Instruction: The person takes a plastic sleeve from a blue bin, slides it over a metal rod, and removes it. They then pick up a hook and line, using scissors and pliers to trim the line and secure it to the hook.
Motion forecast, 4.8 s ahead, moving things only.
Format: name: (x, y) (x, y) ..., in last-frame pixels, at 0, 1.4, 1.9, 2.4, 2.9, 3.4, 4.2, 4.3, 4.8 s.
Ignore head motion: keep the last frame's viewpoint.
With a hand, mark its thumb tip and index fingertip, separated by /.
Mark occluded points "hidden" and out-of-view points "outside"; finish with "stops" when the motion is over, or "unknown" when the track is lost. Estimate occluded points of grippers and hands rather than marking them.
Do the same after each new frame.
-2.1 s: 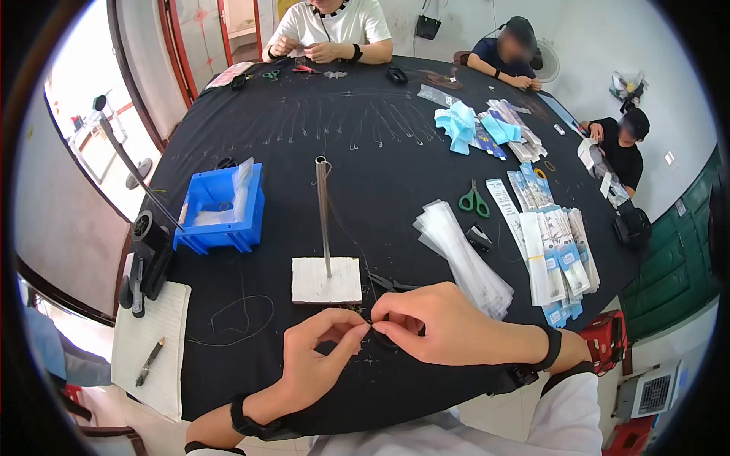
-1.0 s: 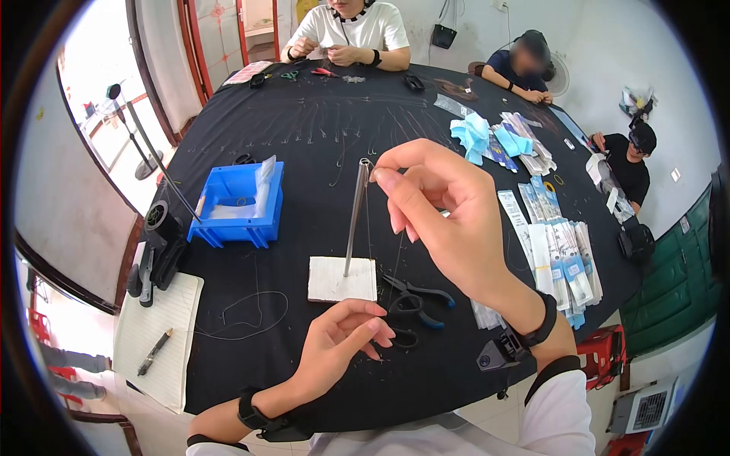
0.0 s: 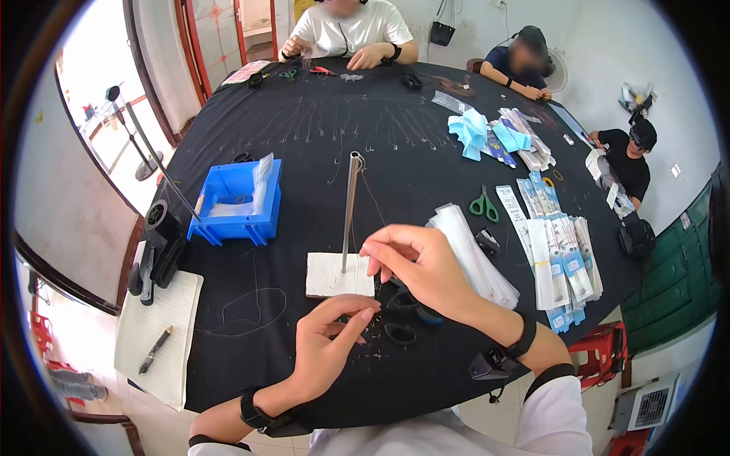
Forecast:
clear plastic sleeve: hidden hidden hidden (264, 181) (263, 199) (311, 227) (301, 116) (310, 115) (305, 111)
fishing hook with line: (375, 205) (368, 210) (367, 213) (360, 212) stops
left hand: (368, 313)/(375, 307) (354, 148)/(365, 136) (257, 187)/(253, 182) (259, 189)/(255, 183) (248, 177)/(260, 185) (291, 197)/(304, 204) (315, 111)/(323, 124) (317, 110)/(328, 122) (305, 108)/(321, 126)
right hand: (371, 246)/(364, 254) (373, 262)/(370, 283) (369, 266)/(365, 286) (368, 270)/(366, 289) (363, 284)/(356, 290) (359, 291)/(347, 300) (361, 280)/(348, 287) stops

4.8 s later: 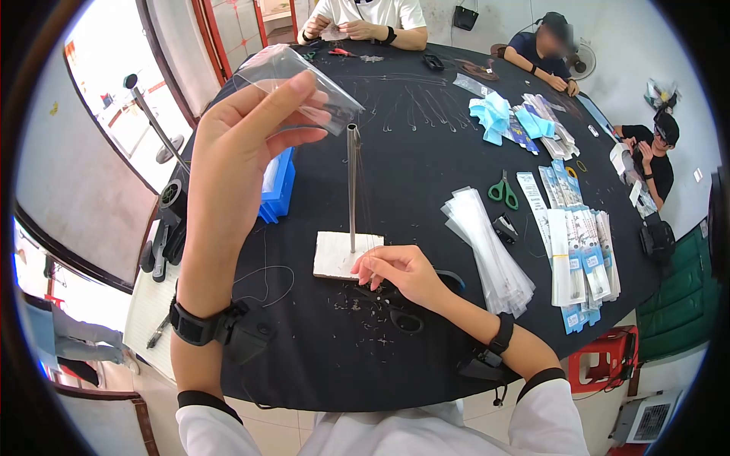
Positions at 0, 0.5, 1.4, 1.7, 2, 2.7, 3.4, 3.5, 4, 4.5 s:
clear plastic sleeve: (299, 82) (302, 79) (360, 115) (353, 121) (362, 139) (364, 152) (365, 161) (361, 162) (353, 162) (349, 167)
left hand: (296, 79)/(318, 97) (305, 77)/(318, 91) (365, 197)/(365, 187) (369, 210)/(371, 198) (373, 219)/(373, 215) (372, 237)/(372, 232) stops
right hand: (368, 261)/(358, 273) (369, 259)/(360, 276) (386, 240)/(379, 263) (386, 240)/(379, 261) (386, 238)/(379, 260) (379, 238)/(374, 261) (380, 238)/(375, 260) (380, 239)/(375, 260) (379, 242)/(374, 261) (377, 249)/(374, 260)

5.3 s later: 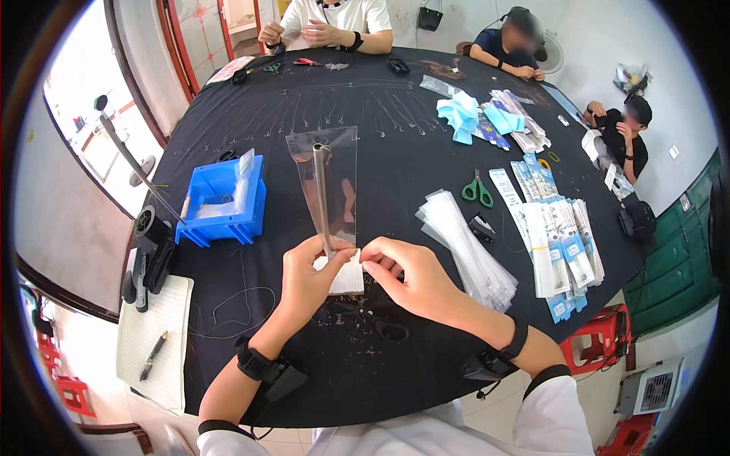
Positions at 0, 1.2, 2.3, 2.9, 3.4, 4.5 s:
clear plastic sleeve: (326, 189) (334, 197) (329, 163) (429, 223) (472, 250) (406, 216)
fishing hook with line: (339, 198) (323, 203) (331, 179) hidden hidden hidden
left hand: (347, 253)/(349, 249) (348, 254)/(347, 250) (351, 242)/(346, 237) (504, 118)/(494, 109) (426, 225)/(408, 185) (321, 285)/(325, 280)
right hand: (368, 266)/(367, 261) (332, 151)/(333, 142) (338, 96)/(332, 96) unknown

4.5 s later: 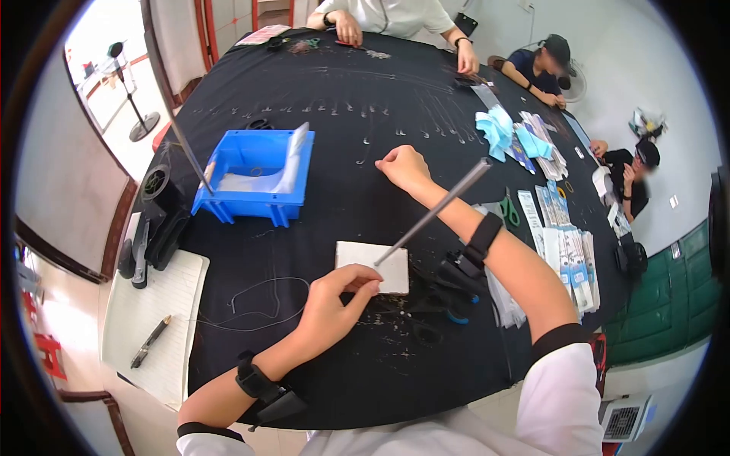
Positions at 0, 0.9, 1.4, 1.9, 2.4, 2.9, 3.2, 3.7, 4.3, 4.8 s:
fishing hook with line: (367, 137) (367, 137) (368, 144) (374, 148) (380, 142) (406, 163) (436, 201) (461, 309) (488, 287) (439, 307)
left hand: (374, 285)/(377, 279) (372, 284)/(376, 279) (372, 282)/(377, 279) (372, 283)/(377, 280) (373, 283)/(377, 280) (373, 282)/(375, 281) (379, 290)/(382, 277) (436, 335)/(441, 333) (473, 370)/(481, 370) (343, 263)/(400, 346)
right hand: (377, 165)/(386, 168) (375, 166)/(380, 164) (364, 168)/(369, 169) (387, 173)/(387, 174) (398, 174)/(401, 175) (437, 197)/(435, 191) (468, 260)/(466, 253) (488, 312)/(484, 297) (505, 244)/(504, 238) (478, 293)/(476, 276)

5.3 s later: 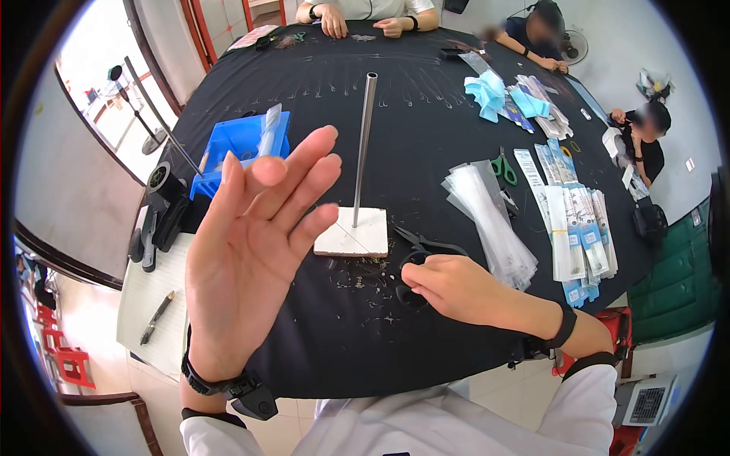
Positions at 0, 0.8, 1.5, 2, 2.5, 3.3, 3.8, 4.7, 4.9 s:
fishing hook with line: (359, 244) (337, 273) (338, 273) (438, 299) (431, 224) (382, 263) (396, 287) (408, 288) (409, 287)
left hand: (217, 169)/(268, 171) (274, 149)/(317, 112) (296, 154)/(352, 120) (367, 224)/(396, 230) (401, 283)/(421, 321) (322, 210)/(370, 227) (384, 257)/(403, 271) (403, 289)/(416, 311) (405, 289)/(420, 306)
right hand: (415, 288)/(418, 286) (405, 368)/(383, 363) (387, 349)/(377, 343) (498, 318)/(487, 316) (473, 167)/(469, 154) (423, 295)/(415, 280) (421, 313)/(412, 303) (427, 298)/(420, 287) (430, 296)/(423, 285)

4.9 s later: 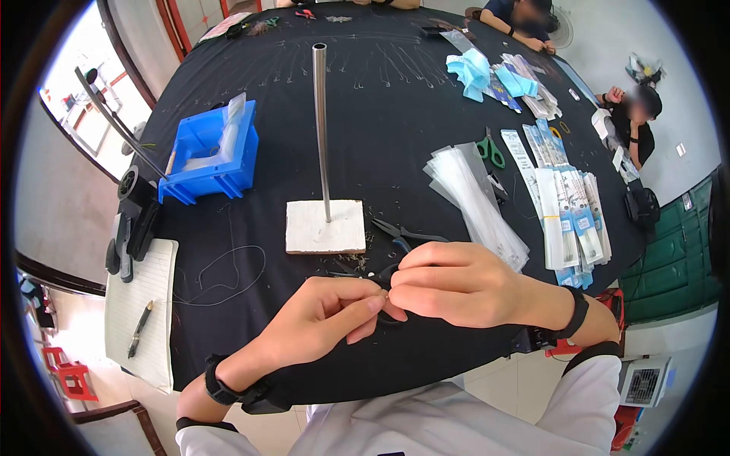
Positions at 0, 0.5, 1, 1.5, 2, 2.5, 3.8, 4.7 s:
fishing hook with line: (387, 295) (373, 266) (352, 244) (368, 262) (355, 248) (342, 235) (352, 242) (380, 270)
left hand: (381, 298)/(400, 314) (363, 270)/(378, 292) (344, 249)/(365, 266) (364, 266)/(380, 285) unknown
right hand: (411, 304)/(401, 295) (411, 258)/(420, 241) (404, 248)/(408, 220) (388, 267)/(377, 257) (406, 255)/(418, 246) (407, 271)/(400, 256) (401, 263)/(423, 249) (397, 271)/(388, 264)

